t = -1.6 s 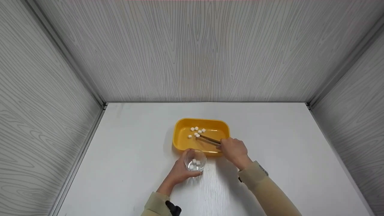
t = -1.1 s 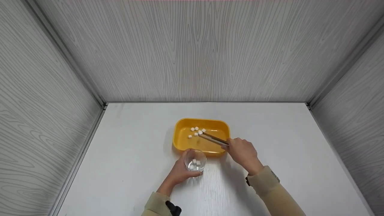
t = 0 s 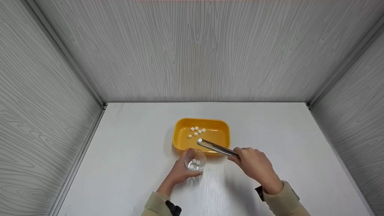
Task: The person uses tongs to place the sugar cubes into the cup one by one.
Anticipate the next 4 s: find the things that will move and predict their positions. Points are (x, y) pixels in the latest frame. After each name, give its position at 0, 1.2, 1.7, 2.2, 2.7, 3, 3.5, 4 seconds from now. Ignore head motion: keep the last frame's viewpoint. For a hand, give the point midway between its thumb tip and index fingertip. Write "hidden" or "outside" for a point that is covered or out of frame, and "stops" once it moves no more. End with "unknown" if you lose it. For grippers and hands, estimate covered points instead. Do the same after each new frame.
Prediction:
metal tongs: (218, 148) (220, 159) (223, 147) (215, 143) (211, 143) (209, 141) (207, 141) (206, 141)
white sugar cube: (200, 140) (197, 159) stops
right hand: (230, 157) (232, 165) (233, 154) (224, 148) (218, 147) (216, 145) (214, 144) (212, 143)

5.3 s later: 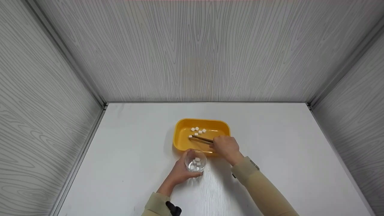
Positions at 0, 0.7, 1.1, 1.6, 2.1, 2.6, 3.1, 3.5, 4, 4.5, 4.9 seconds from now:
metal tongs: (205, 140) (206, 141) (207, 140) (210, 140) (216, 141) (219, 150) (220, 161) (220, 159) (222, 151) (221, 146) (216, 144)
white sugar cube: (190, 136) (191, 137) (192, 136) (193, 135) (198, 135) (200, 142) (198, 155) hidden hidden hidden hidden
right hand: (211, 144) (212, 144) (215, 144) (218, 145) (227, 149) (232, 158) (233, 167) (232, 167) (234, 161) (231, 155) (225, 150)

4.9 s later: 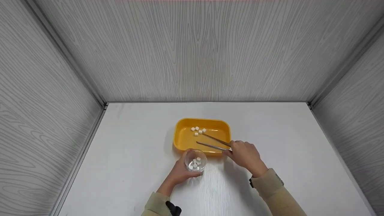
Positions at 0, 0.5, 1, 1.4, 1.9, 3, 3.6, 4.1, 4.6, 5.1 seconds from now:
metal tongs: (216, 143) (213, 141) (211, 140) (209, 140) (208, 139) (208, 139) (208, 138) (209, 138) (212, 139) (216, 140)
right hand: (225, 149) (222, 146) (219, 144) (217, 143) (216, 142) (215, 143) (215, 143) (216, 143) (220, 145) (226, 147)

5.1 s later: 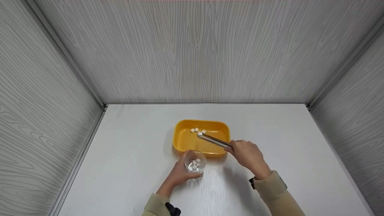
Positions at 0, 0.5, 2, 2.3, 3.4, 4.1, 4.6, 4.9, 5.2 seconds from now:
metal tongs: (216, 141) (218, 144) (217, 157) (222, 150) (217, 143) (215, 140) stops
right hand: (226, 148) (230, 152) (228, 166) (231, 159) (225, 149) (223, 146) (221, 145) stops

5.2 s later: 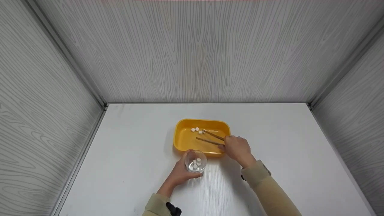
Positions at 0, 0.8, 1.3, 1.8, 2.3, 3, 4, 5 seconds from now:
metal tongs: (214, 139) (213, 139) (212, 139) (212, 138) (212, 138) (211, 139) (216, 140) (221, 150)
white sugar cube: (200, 132) (200, 132) (200, 133) (200, 133) (199, 133) (197, 134) (201, 134) (203, 142)
right hand: (221, 144) (219, 143) (218, 143) (219, 142) (218, 142) (218, 143) (226, 147) (233, 160)

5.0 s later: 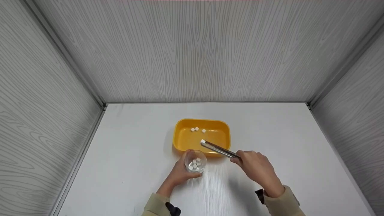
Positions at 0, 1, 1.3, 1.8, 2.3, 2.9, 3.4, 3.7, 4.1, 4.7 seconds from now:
metal tongs: (220, 150) (218, 156) (222, 150) (223, 146) (220, 142) (218, 140) (217, 137) stops
right hand: (233, 159) (229, 165) (231, 160) (231, 154) (228, 149) (226, 146) (223, 144) (222, 143) stops

